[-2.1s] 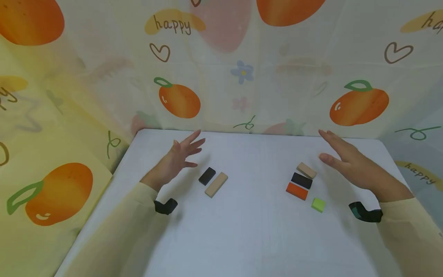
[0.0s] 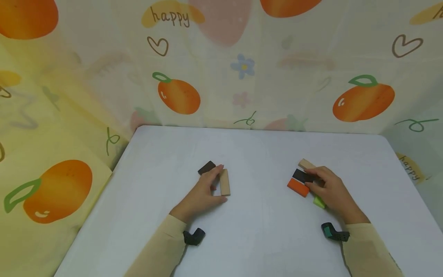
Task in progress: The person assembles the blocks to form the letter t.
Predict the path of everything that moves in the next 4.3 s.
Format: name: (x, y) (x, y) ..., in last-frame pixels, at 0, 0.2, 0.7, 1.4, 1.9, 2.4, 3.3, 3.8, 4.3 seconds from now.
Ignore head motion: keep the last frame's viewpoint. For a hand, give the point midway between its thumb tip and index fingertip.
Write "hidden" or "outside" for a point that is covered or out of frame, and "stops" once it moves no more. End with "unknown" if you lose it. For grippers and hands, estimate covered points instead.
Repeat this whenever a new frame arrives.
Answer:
long wooden block: (225, 182) (225, 182) (225, 183) (237, 191) (248, 200) stops
black block: (303, 177) (303, 177) (302, 177) (302, 177) (302, 176) (297, 174) (272, 183) (263, 182) (259, 181)
left hand: (222, 182) (221, 182) (221, 183) (233, 190) (244, 200) stops
right hand: (301, 177) (300, 178) (299, 178) (299, 178) (300, 177) (295, 177) (269, 185) (260, 183) (256, 181)

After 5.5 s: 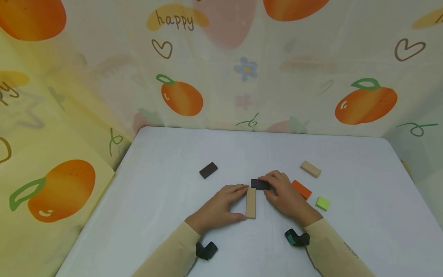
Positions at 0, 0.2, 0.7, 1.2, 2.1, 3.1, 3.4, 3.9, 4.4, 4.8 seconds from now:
black block: (208, 170) (208, 170) (208, 170) (208, 170) (208, 170) (209, 170) (208, 170) (209, 171) (212, 172) (219, 175)
left hand: (243, 201) (243, 201) (244, 199) (237, 186) (204, 166) (202, 168) (203, 170) (203, 172) (207, 173) (213, 175)

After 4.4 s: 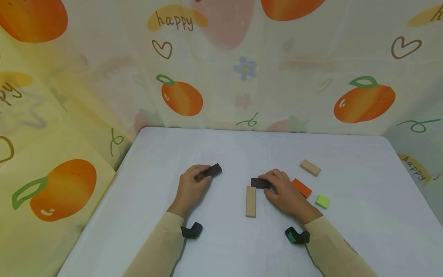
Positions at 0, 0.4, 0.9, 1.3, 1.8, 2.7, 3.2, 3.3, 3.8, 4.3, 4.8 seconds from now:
black block: (213, 171) (219, 174) (226, 178) (232, 181) (236, 182) (242, 182) stops
left hand: (207, 172) (213, 174) (220, 178) (226, 180) (230, 181) (234, 181) stops

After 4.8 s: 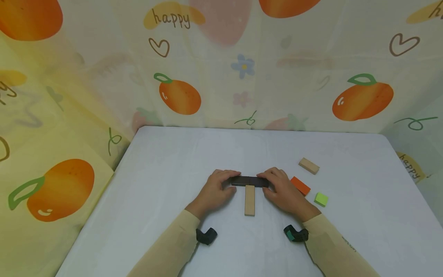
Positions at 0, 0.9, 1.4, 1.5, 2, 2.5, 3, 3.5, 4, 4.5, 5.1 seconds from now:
left hand: (234, 180) (238, 183) (245, 190) (246, 191) (248, 194) stops
right hand: (256, 182) (256, 180) (257, 177) (258, 176) (267, 169) (278, 162) (292, 155) (303, 152) (307, 152) (311, 154) (308, 160)

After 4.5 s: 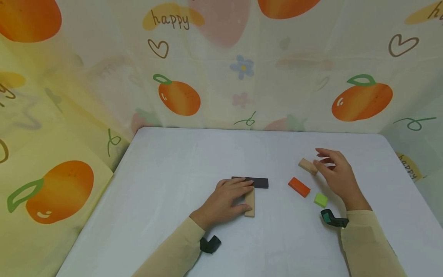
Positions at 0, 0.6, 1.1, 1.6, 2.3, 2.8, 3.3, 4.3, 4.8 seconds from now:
short wooden block: (308, 166) (308, 166) (306, 166) (306, 167) (306, 166) (300, 163) (288, 164) (264, 166) (259, 164)
right hand: (310, 154) (307, 161) (301, 165) (301, 166) (301, 165) (295, 163) (283, 164) (259, 165) (255, 163)

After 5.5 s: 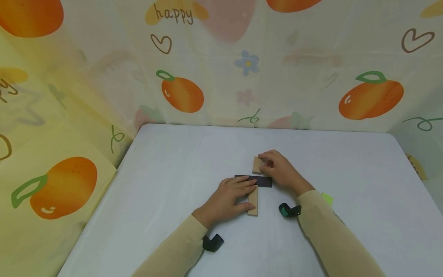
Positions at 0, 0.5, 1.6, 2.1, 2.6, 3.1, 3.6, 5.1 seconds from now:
right hand: (255, 161) (251, 163) (250, 165) (251, 163) (257, 154) (269, 147) (285, 148) (318, 186)

